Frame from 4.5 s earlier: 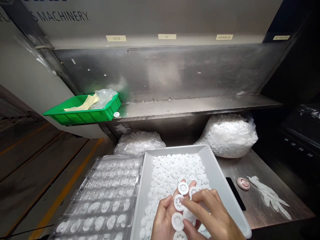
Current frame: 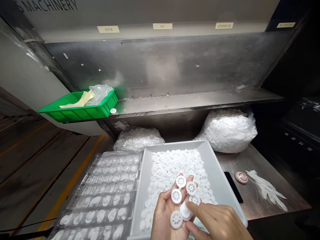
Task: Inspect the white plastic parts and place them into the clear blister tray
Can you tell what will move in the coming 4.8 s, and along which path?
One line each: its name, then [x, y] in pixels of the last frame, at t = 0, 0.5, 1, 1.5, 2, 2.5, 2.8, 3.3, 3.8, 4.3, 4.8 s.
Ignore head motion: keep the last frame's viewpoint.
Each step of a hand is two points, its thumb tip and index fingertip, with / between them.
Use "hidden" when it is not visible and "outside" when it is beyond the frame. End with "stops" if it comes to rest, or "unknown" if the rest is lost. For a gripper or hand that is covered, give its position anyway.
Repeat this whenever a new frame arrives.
small bunch of white plastic wheels: hidden hidden hidden [204, 229] [204, 228] [203, 227] hidden hidden hidden hidden [210, 215]
left hand: [176, 191]/[181, 175] [172, 190]/[176, 172] [174, 190]/[171, 176] [178, 194]/[171, 174] [176, 192]/[172, 173] [178, 190]/[176, 174] [180, 191]/[179, 175] [179, 193]/[176, 178] [177, 196]/[174, 176] [179, 197]/[175, 176] [186, 197]/[182, 177]

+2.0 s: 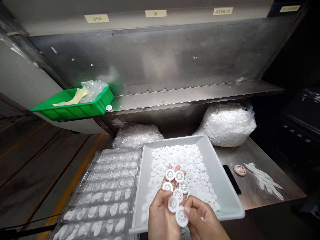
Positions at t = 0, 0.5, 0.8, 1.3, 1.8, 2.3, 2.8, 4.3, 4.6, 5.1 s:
small bunch of white plastic wheels: [200, 221] [200, 220] hidden hidden hidden hidden [206, 208] [207, 216] [207, 214] [206, 211]
left hand: [174, 187]/[170, 168] [175, 185]/[174, 169] [177, 185]/[177, 170] [176, 188]/[174, 173] [174, 190]/[172, 172] [176, 192]/[173, 171] [183, 192]/[179, 172] [185, 196]/[174, 171] [184, 196]/[173, 172] [177, 195]/[177, 169]
right hand: [182, 205]/[188, 218] [181, 209]/[185, 217] [184, 207]/[181, 199] [188, 206]/[185, 200] [192, 184]/[195, 194] [191, 187]/[192, 191] [191, 193]/[190, 191] [187, 205]/[189, 193] [186, 205]/[187, 192] [185, 205]/[186, 192]

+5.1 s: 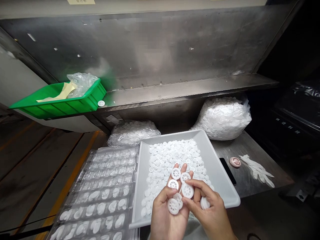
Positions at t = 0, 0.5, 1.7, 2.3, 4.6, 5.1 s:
handful of white plastic wheels: [179, 189] [180, 188] [184, 188] [184, 188] [167, 184] [164, 185]
small bunch of white plastic wheels: [205, 203] [212, 199] [218, 196] [217, 196] [222, 139] hidden
left hand: [176, 190]/[176, 163] [173, 186]/[172, 166] [173, 183]/[178, 165] [173, 181]/[179, 163] [154, 181]/[163, 166] [152, 180]/[160, 166]
right hand: [184, 199]/[185, 186] [191, 194]/[192, 181] [197, 189]/[197, 179] [197, 190]/[195, 178] [220, 135]/[218, 134] [228, 107]/[230, 106]

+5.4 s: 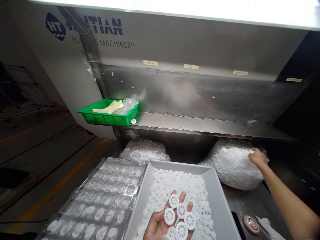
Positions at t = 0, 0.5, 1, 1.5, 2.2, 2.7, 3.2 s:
handful of white plastic wheels: [179, 219] [178, 216] [177, 216] [187, 221] [191, 227] [194, 222] [197, 216]
right hand: [247, 150]/[249, 149] [242, 156]/[246, 154] [244, 157]/[248, 153] [217, 208]/[208, 191] [200, 210]/[197, 217] [213, 204]/[198, 189] [206, 200]/[194, 192]

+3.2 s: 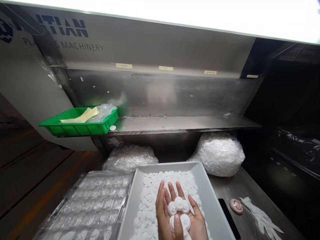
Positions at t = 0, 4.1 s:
handful of white plastic wheels: [179, 213] [172, 230]
left hand: [173, 207]/[163, 189] [158, 209]/[178, 194]

